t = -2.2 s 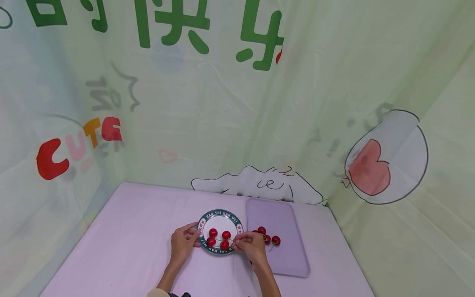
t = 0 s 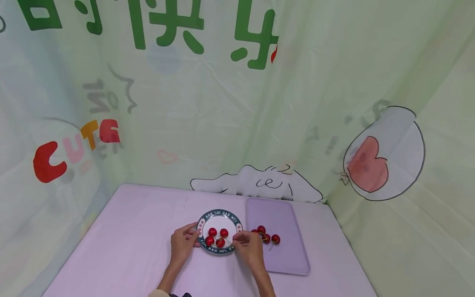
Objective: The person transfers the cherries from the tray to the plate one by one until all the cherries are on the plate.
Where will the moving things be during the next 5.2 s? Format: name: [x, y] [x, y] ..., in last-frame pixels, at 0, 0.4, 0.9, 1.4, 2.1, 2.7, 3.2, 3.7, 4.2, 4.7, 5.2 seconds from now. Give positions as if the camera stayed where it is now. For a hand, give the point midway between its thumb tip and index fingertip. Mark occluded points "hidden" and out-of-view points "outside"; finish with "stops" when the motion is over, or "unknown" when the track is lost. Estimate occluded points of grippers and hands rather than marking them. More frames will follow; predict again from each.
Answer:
right hand: [245, 240] [254, 236] [263, 232] [270, 229] [275, 230] stops

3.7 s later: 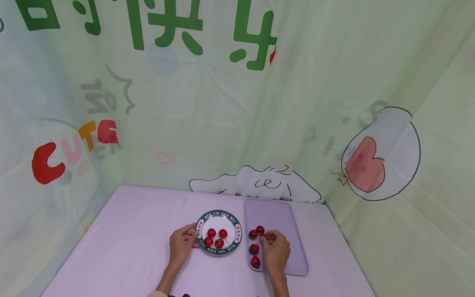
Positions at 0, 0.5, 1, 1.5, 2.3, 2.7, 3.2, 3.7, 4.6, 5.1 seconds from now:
pair of red cherries: [254, 242] [254, 242] [254, 242] [252, 241] [252, 243] [254, 242] [253, 238] [252, 237] [244, 236] [240, 237]
right hand: [275, 235] [273, 235] [272, 233] [273, 233] [274, 232] [276, 232] [277, 232] [274, 232] [268, 231] [265, 232]

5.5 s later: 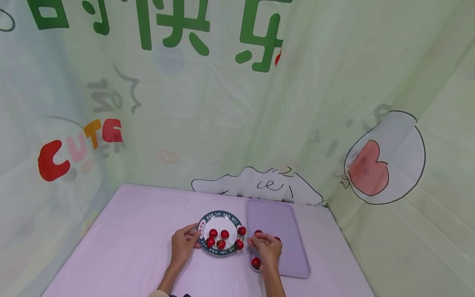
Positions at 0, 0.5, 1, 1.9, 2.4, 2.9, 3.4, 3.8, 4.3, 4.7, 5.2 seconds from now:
pair of red cherries: [240, 238] [238, 239] [236, 240] [232, 240] stops
right hand: [265, 234] [262, 236] [260, 236] [255, 236] [252, 235] [253, 235] [253, 235] [257, 236] [264, 235] [273, 236] [284, 240]

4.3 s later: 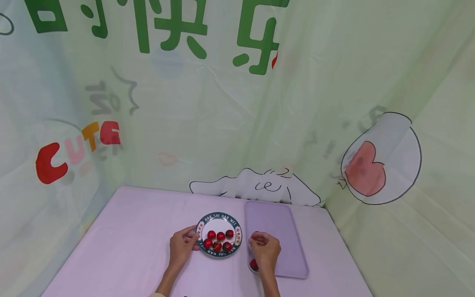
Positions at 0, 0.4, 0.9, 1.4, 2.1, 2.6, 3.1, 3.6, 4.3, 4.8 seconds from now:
right hand: [262, 236] [271, 237] [282, 241] [286, 246] [284, 249] [285, 250] stops

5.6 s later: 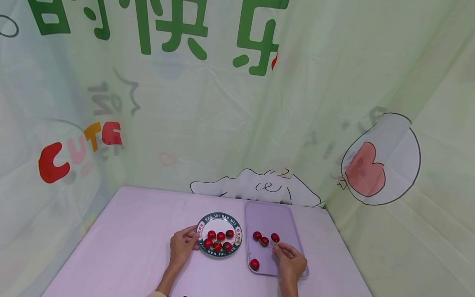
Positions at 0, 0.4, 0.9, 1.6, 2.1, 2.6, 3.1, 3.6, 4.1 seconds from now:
single red cherry: [275, 238] [275, 236] [271, 235] [263, 232] [256, 230] [249, 230] [244, 230] [236, 224] [232, 222]
right hand: [287, 243] [287, 241] [284, 239] [276, 237] [270, 237] [263, 236] [257, 236] [251, 230] [247, 227]

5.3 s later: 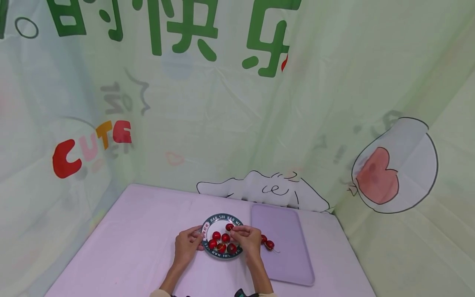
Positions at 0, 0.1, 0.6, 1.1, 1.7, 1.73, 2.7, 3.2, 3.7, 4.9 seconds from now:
right hand: [244, 229] [243, 230] [242, 231] [242, 232] [254, 228] [255, 228] [286, 233] [293, 240] [293, 246] [293, 254]

